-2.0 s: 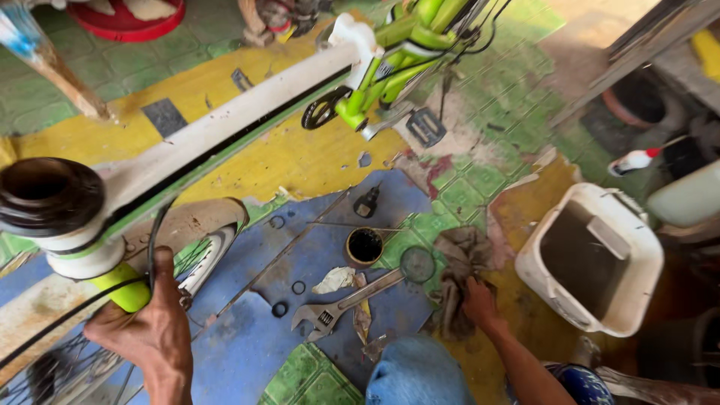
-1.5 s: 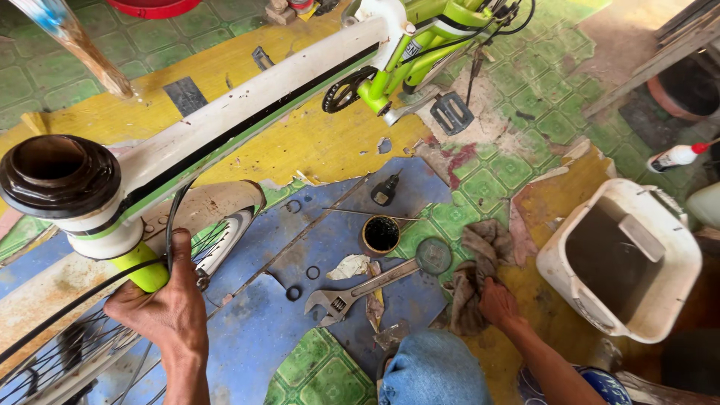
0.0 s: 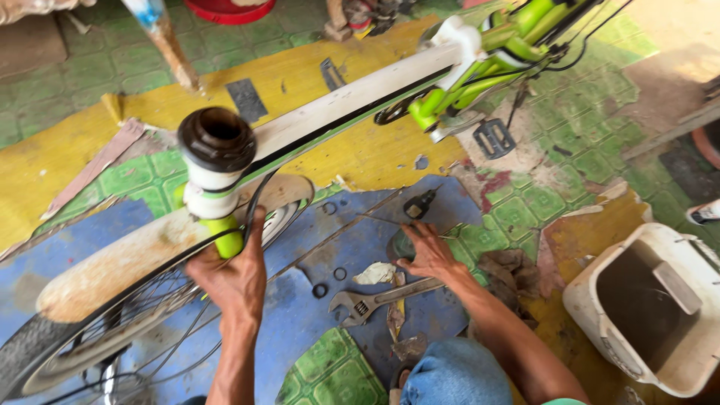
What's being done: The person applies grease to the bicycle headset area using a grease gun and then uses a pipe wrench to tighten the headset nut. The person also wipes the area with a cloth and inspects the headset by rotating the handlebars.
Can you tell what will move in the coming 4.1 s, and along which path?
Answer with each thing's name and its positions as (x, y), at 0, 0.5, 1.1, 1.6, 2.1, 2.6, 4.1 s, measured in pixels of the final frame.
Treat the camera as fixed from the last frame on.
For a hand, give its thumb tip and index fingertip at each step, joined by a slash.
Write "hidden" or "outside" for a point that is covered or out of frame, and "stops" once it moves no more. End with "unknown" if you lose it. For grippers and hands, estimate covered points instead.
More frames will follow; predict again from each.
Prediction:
green and white folding bicycle: (366, 99) (358, 101) (377, 98) (391, 89) (402, 82) (400, 83) (402, 159)
large adjustable wrench: (388, 297) (389, 296) (414, 253) (456, 181) (401, 142) (406, 157) (472, 281)
left hand: (257, 213)/(245, 217) (261, 214)/(252, 223) (274, 212)/(254, 206) (277, 208)/(258, 203) (282, 204)/(264, 199) (285, 202)/(268, 197) (300, 256)/(284, 254)
right hand: (389, 262)/(395, 211) (367, 307)/(363, 285) (350, 293)/(347, 285) (439, 189)/(435, 182) (381, 144)/(380, 145) (373, 145)/(383, 156) (455, 284)/(470, 305)

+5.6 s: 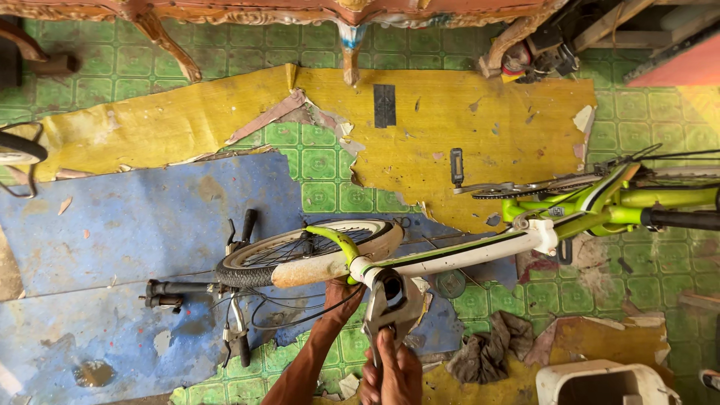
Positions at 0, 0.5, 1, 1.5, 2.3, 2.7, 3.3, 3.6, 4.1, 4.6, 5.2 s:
large adjustable wrench: (385, 349) (465, 322) (460, 296) (395, 356) (462, 311) (462, 294) (392, 352) (449, 359) (463, 296) (435, 349) (415, 361)
right hand: (387, 332)/(375, 353) (442, 330)/(442, 329) (432, 310)/(442, 309) (393, 338)/(383, 363) (439, 320)/(455, 323) (435, 308)/(453, 309) (398, 339)/(385, 348) (434, 348)/(433, 357) (441, 311)/(453, 309) (417, 333)/(418, 351) (410, 347)/(404, 367)

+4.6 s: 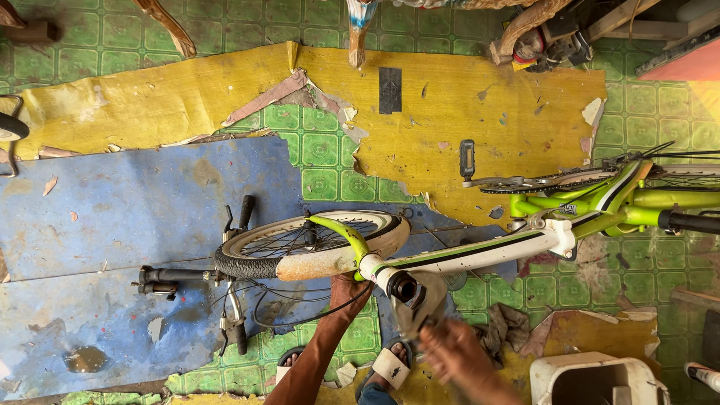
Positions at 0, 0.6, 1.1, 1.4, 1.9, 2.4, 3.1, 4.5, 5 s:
large adjustable wrench: (441, 347) (420, 358) (442, 357) (457, 353) (425, 358) (400, 377) (473, 312) (472, 319) (454, 346)
right hand: (424, 331)/(423, 347) (415, 344)/(408, 363) (430, 347)/(422, 352) (441, 338)/(450, 352) (417, 342)/(411, 360) (401, 353)/(387, 368) (448, 323)/(456, 321) (448, 321)/(452, 323) (434, 329)/(432, 343)

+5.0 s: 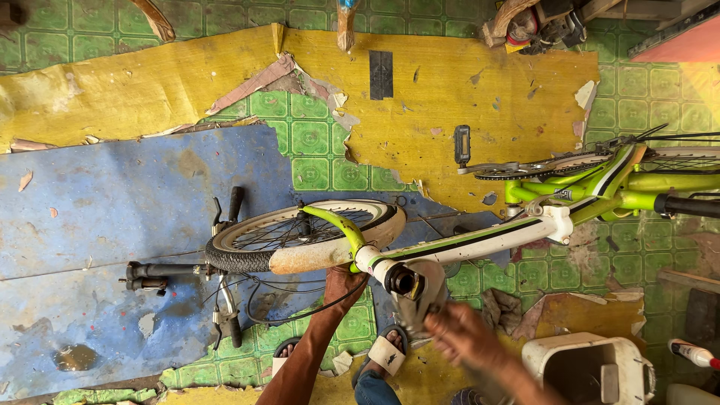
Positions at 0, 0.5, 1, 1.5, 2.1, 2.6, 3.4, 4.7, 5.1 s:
green and white folding bicycle: (481, 241) (474, 246) (469, 248) (477, 253) (474, 251) (472, 254) (472, 254) (474, 217) (474, 221)
large adjustable wrench: (450, 335) (435, 366) (453, 370) (457, 372) (484, 371) (483, 357) (489, 303) (463, 307) (460, 309)
left hand: (375, 264)/(374, 261) (369, 270)/(361, 266) (361, 281)/(349, 268) (414, 309)/(385, 272) (402, 297)/(384, 269) (373, 308)/(345, 285) (389, 297)/(371, 284) (367, 237)/(362, 216) (373, 242)/(361, 221)
right hand: (430, 319)/(428, 332) (427, 353)/(420, 368) (445, 347)/(442, 362) (453, 354)/(446, 359) (475, 352)/(466, 359) (473, 338)/(471, 351) (484, 296)/(476, 299) (457, 305)/(455, 296) (459, 302)/(454, 307)

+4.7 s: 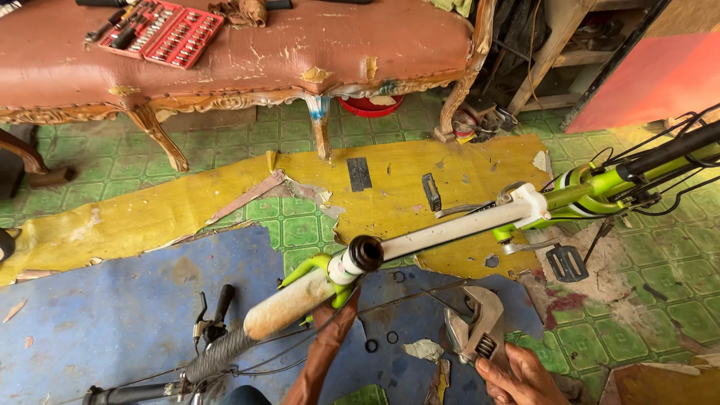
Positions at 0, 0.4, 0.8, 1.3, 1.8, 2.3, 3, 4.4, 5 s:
green and white folding bicycle: (456, 230) (452, 222) (460, 221) (468, 220) (471, 215) (474, 210) (466, 220) stops
large adjustable wrench: (493, 366) (479, 345) (482, 320) (477, 300) (477, 259) (475, 251) (473, 264) (486, 283) (481, 277)
left hand: (358, 294)/(351, 273) (361, 286)/(347, 271) (363, 286)/(345, 269) (366, 292)/(357, 286) (368, 291)/(358, 283) (371, 289)/(365, 279) stops
right hand: (483, 361)/(480, 355) (474, 331)/(473, 347) (466, 295)/(463, 322) (445, 277)/(452, 295) (450, 252)/(447, 263) (447, 244)/(458, 259) (440, 257)/(460, 275) (447, 264)/(456, 282) (442, 260)/(456, 278)

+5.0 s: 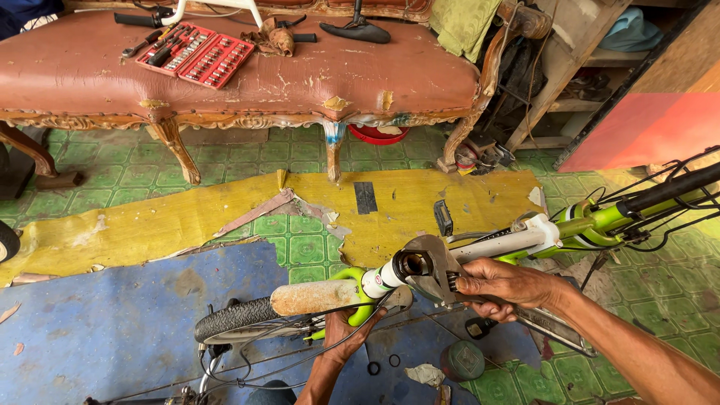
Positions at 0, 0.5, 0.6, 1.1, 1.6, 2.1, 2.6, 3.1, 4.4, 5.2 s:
green and white folding bicycle: (481, 247) (483, 248) (484, 248) (482, 249) (483, 251) (472, 254) (464, 256) (465, 254) (461, 254) (461, 206)
large adjustable wrench: (495, 299) (495, 303) (496, 304) (471, 339) (483, 344) (508, 349) outside hidden hidden hidden
left hand: (389, 307)/(380, 293) (389, 308)/(380, 292) (389, 308)/(379, 291) (386, 307)/(374, 297) (386, 310)/(373, 293) (382, 313)/(369, 292) (375, 317)/(360, 299) (377, 318)/(363, 304) (252, 312)/(250, 303) (223, 256)/(230, 279)
right hand: (459, 281)/(471, 299) (453, 281)/(469, 303) (452, 284)/(469, 306) (448, 297)/(454, 336) (456, 302)/(465, 338) (473, 359)/(480, 360) outside outside (415, 292)/(411, 212) (392, 245)/(396, 184)

